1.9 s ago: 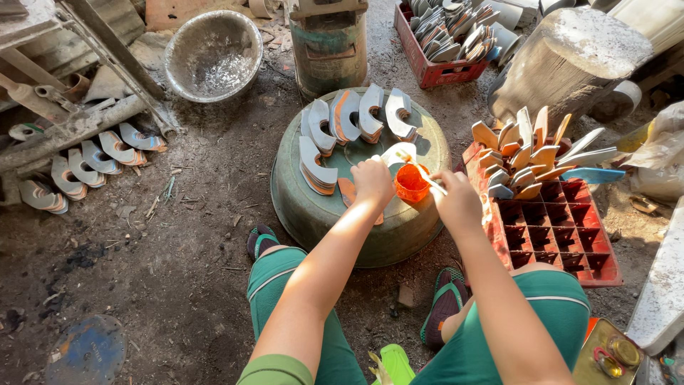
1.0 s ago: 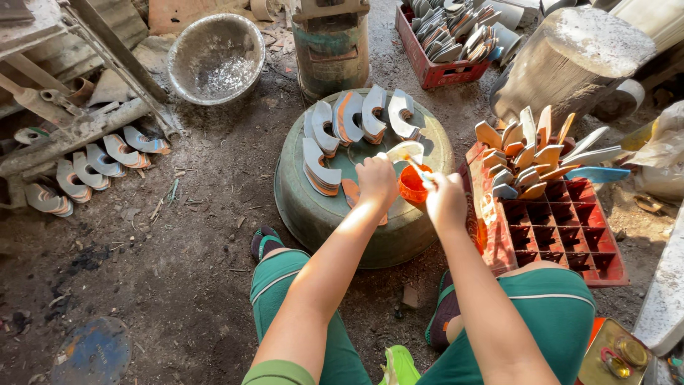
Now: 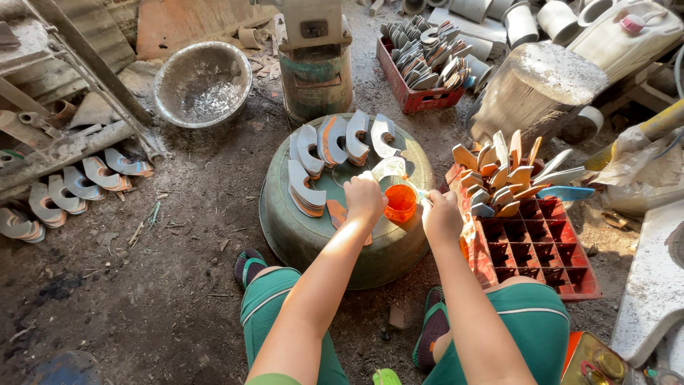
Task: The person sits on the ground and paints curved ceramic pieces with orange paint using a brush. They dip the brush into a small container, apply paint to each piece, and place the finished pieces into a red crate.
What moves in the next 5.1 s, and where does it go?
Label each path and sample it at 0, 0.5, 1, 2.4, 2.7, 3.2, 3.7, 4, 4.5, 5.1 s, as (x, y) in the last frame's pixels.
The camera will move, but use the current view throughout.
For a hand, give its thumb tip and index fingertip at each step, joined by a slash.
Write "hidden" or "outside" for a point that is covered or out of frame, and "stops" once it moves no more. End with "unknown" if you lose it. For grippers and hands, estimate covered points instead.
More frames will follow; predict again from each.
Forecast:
white and green toothbrush: (418, 191) (428, 187) (401, 200) (424, 185) (437, 180) (432, 184) (439, 179) (434, 190) (437, 188) (428, 198)
grey curved piece: (389, 168) (394, 170) (394, 172) (382, 209) stops
left hand: (384, 201)/(369, 195) (382, 199)/(371, 193) (385, 202)/(371, 186) (371, 209)/(390, 214) stops
right hand: (422, 201)/(425, 199) (435, 200)/(439, 196) (414, 213)/(413, 206) (440, 185)/(436, 184) (454, 187)/(452, 186) (446, 190)/(459, 181) (455, 191)/(455, 186) (448, 194)/(455, 191) (454, 194)/(459, 184) (441, 201)/(440, 197)

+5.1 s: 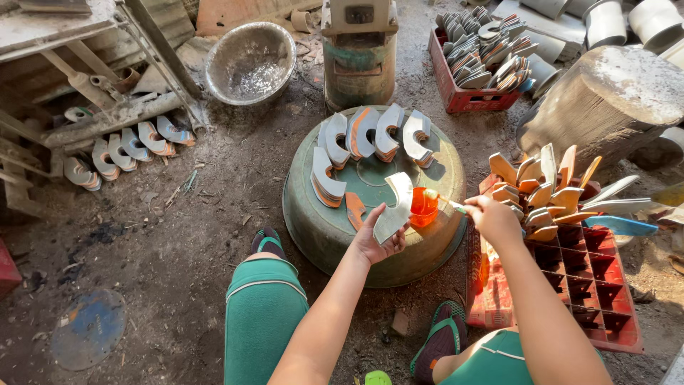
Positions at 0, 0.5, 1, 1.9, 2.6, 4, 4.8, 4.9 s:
white and green toothbrush: (451, 203) (443, 209) (447, 201) (442, 211) (458, 187) (450, 201) (447, 199) (444, 203)
grey curved piece: (399, 206) (399, 206) (405, 212) (410, 212) (417, 217) (406, 210) stops
left hand: (382, 203)/(405, 215) (379, 202)/(404, 212) (388, 208)/(412, 219) (389, 208)/(413, 221) (397, 213)/(421, 229) (385, 207)/(411, 221) (382, 205)/(406, 215) (381, 205)/(405, 216)
right hand: (465, 209)/(466, 204) (459, 217)/(456, 213) (462, 207)/(462, 200) (458, 211)/(461, 205) (467, 194)/(471, 186) (466, 203)/(465, 194) (462, 202)/(464, 193) (457, 205)/(458, 197)

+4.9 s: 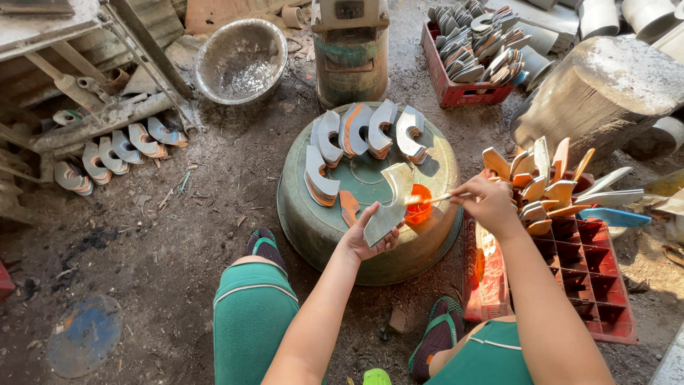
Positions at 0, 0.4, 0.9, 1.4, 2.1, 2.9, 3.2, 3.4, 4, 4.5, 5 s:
white and green toothbrush: (436, 199) (441, 195) (459, 176) (433, 204) (442, 200) (455, 193) stops
grey curved piece: (395, 204) (392, 198) (392, 153) (394, 154) (521, 201) hidden hidden hidden hidden (581, 219) (577, 217)
left hand: (374, 203)/(399, 213) (387, 201)/(393, 209) (397, 164)/(390, 164) (378, 187)/(364, 161) (474, 201)/(499, 173) (582, 226)/(587, 214) (581, 223)/(603, 208) (584, 223)/(619, 213) (611, 228)/(656, 223) (567, 209)/(567, 210) (567, 204)/(566, 204)
right hand: (450, 200)/(451, 192) (455, 198)/(454, 198) (473, 184)/(465, 188) (446, 202)/(444, 205) (603, 206)/(608, 198) (606, 232)/(614, 226) (577, 235)/(597, 221) (584, 227)/(608, 217) (585, 224)/(600, 216) (567, 227)/(589, 220) (563, 229)/(584, 221)

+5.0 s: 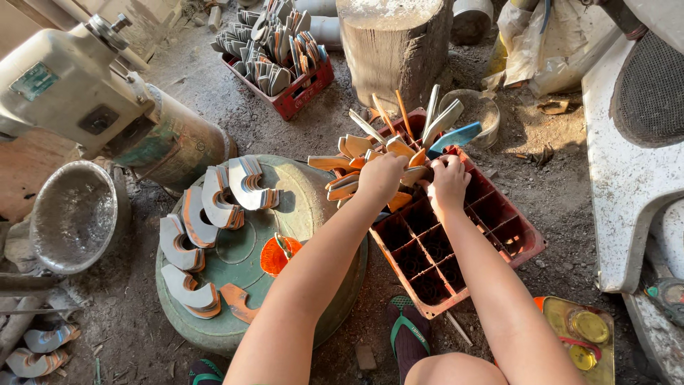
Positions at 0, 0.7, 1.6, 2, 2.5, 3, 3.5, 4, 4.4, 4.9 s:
white and green toothbrush: (283, 246) (283, 246) (283, 246) (283, 246) (283, 246) (283, 246) (283, 246) (283, 246) (300, 258) (299, 251)
orange curved piece: (236, 303) (236, 303) (236, 303) (236, 303) (236, 303) (236, 303) (236, 303) (236, 303) (238, 318) (224, 271)
left hand: (399, 170)/(400, 170) (401, 167)/(405, 163) (411, 167)/(415, 163) (417, 172)/(416, 163) (412, 171)/(410, 162) (409, 168)/(414, 154) (259, 221)/(259, 201) (274, 311)/(251, 310) (271, 307)/(234, 306) (237, 275)/(237, 265)
right hand: (423, 183)/(433, 166) (425, 181)/(432, 165) (417, 182)/(428, 159) (415, 177)/(426, 164) (413, 184)/(425, 163) (410, 183)/(424, 158) (410, 140)/(419, 136) (272, 244)/(265, 238) (295, 241)/(299, 242) (302, 234)/(306, 234)

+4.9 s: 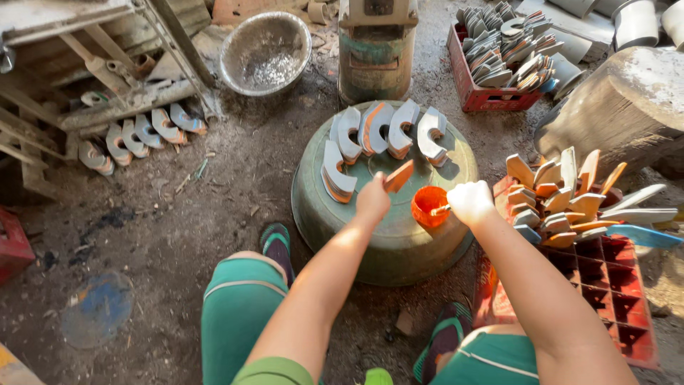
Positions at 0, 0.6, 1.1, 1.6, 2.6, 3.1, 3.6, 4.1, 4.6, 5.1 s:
white and green toothbrush: (444, 209) (447, 210) (454, 204) (461, 206) (451, 207) (452, 210) (463, 197) (465, 192) (462, 199) (463, 206)
orange curved piece: (397, 178) (423, 175) (419, 176) (420, 187) (410, 208) (407, 210) (400, 198) (401, 187) stops
left hand: (382, 187)/(385, 180) (421, 187)/(411, 179) (430, 206)/(403, 177) (433, 218)/(406, 177) (410, 211)/(402, 196) (405, 212)/(399, 203) (394, 202)/(390, 193) (399, 206)/(388, 186) (386, 197)/(384, 186) (384, 199)/(390, 185)
right hand: (460, 198)/(460, 202) (464, 207)/(464, 211) (467, 207)/(467, 210) (480, 214)/(484, 216) (461, 213)/(466, 222) (461, 217)/(466, 222) (480, 207)/(479, 202) (477, 209)/(476, 197) (473, 217)/(477, 209) (476, 215)/(471, 214)

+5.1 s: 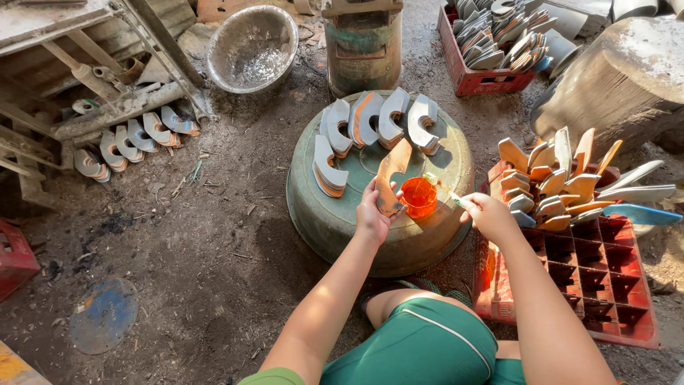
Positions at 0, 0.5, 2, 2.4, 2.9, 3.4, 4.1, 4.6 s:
white and green toothbrush: (452, 195) (452, 195) (452, 157) (432, 157) (449, 162) (453, 161) (459, 150) (432, 155)
orange curved piece: (389, 175) (391, 174) (417, 140) (400, 143) (405, 136) (410, 145) (413, 143) (414, 137)
left hand: (373, 191)/(379, 177) (374, 188)/(380, 182) (401, 149)/(405, 144) (379, 158)/(385, 154) (382, 151)/(389, 146) (389, 158)/(396, 156) (391, 155)/(396, 153) (396, 149)/(400, 147)
right hand: (465, 204)/(461, 203) (468, 199)/(472, 197) (456, 173)/(462, 171) (446, 174)/(450, 170) (460, 175)/(455, 181) (462, 172)/(465, 168) (460, 167)/(465, 164) (443, 170)/(449, 163)

